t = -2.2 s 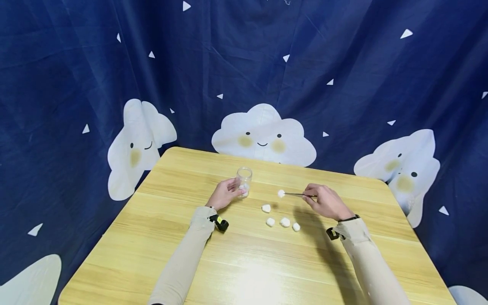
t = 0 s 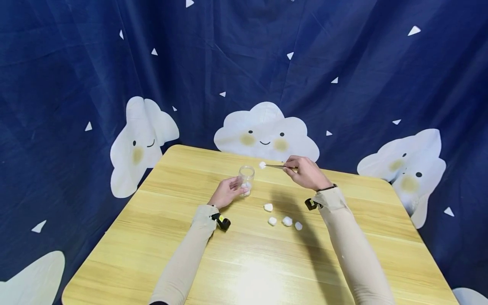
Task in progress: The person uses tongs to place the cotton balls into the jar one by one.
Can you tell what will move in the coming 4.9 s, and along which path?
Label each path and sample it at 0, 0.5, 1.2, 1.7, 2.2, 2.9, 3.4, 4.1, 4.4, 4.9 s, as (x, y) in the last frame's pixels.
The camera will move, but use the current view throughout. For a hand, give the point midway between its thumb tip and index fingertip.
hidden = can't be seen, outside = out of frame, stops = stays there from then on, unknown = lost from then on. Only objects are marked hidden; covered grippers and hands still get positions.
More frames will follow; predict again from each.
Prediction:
metal tweezers: (280, 166) (271, 166) (264, 170) (264, 172) (268, 173) (278, 178) (281, 187) (285, 196) (285, 200) (285, 203)
white cotton ball: (262, 165) (254, 166) (248, 169) (248, 170) (245, 186) hidden hidden hidden hidden hidden
right hand: (282, 171) (273, 170) (267, 174) (266, 176) (269, 177) (280, 183) (284, 192) (287, 202) (286, 206) (288, 209)

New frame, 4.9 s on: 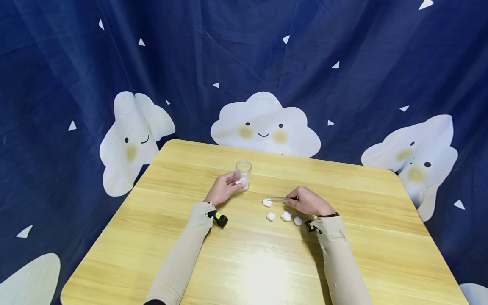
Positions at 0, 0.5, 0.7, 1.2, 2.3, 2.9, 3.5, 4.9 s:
metal tweezers: (283, 199) (283, 200) (283, 201) (283, 201) (283, 199) (284, 198) (286, 197) (291, 183)
white cotton ball: (267, 202) (267, 202) (267, 202) (266, 203) (267, 200) (267, 199) (269, 198) (274, 183)
right hand: (286, 206) (285, 207) (284, 206) (284, 206) (284, 204) (284, 203) (286, 201) (293, 188)

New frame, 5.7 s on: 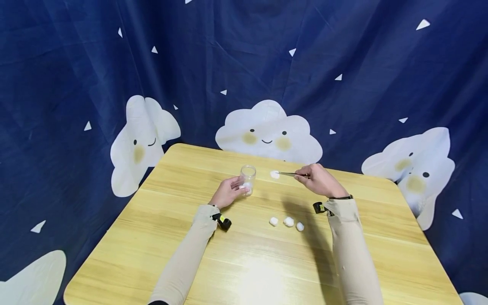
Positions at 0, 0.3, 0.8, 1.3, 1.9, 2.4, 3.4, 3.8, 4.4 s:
metal tweezers: (292, 174) (287, 169) (276, 166) (268, 168) (265, 172) (265, 172) (264, 173) (266, 173) (273, 179)
white cotton ball: (274, 175) (270, 170) (259, 168) (252, 170) (249, 173) (249, 174) (246, 186) (246, 185) hidden
right hand: (294, 178) (289, 173) (276, 169) (268, 171) (266, 176) (265, 178) (266, 180) (268, 180) (275, 185)

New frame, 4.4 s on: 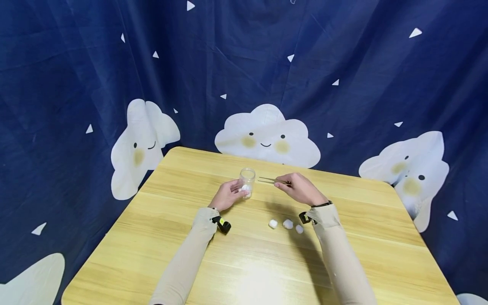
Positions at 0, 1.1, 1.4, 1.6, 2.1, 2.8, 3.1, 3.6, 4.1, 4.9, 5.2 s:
metal tweezers: (272, 181) (294, 199) (299, 206) (304, 210) (308, 219) (304, 225) (303, 225) (303, 225) (302, 224) (303, 218) (303, 216)
right hand: (274, 187) (293, 203) (298, 210) (303, 215) (305, 224) (304, 231) (302, 233) (302, 232) (302, 230) (303, 223) (302, 220)

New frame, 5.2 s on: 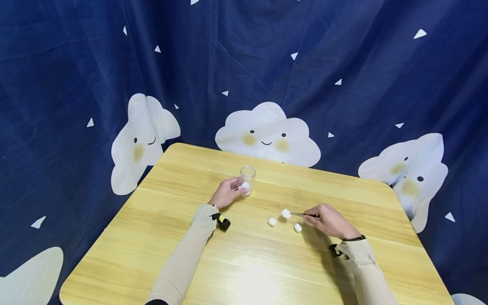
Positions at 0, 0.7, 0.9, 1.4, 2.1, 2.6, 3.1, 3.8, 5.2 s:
metal tweezers: (303, 214) (301, 208) (300, 207) (297, 203) (290, 189) (283, 178) (277, 175) (272, 175) (269, 176)
white cotton ball: (286, 213) (284, 207) (282, 206) (280, 202) (273, 188) (266, 177) (261, 173) (256, 175) (253, 174)
right hand: (302, 219) (300, 213) (299, 211) (296, 208) (290, 194) (282, 183) (277, 179) (271, 180) (269, 181)

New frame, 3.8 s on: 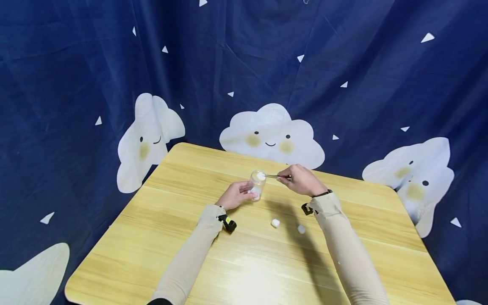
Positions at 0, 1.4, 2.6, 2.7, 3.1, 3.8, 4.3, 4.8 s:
white cotton ball: (261, 176) (258, 175) (257, 176) (257, 176) (257, 177) (255, 185) (255, 185) hidden
right hand: (276, 182) (274, 182) (271, 182) (271, 183) (271, 184) (272, 184) (275, 184) (282, 191)

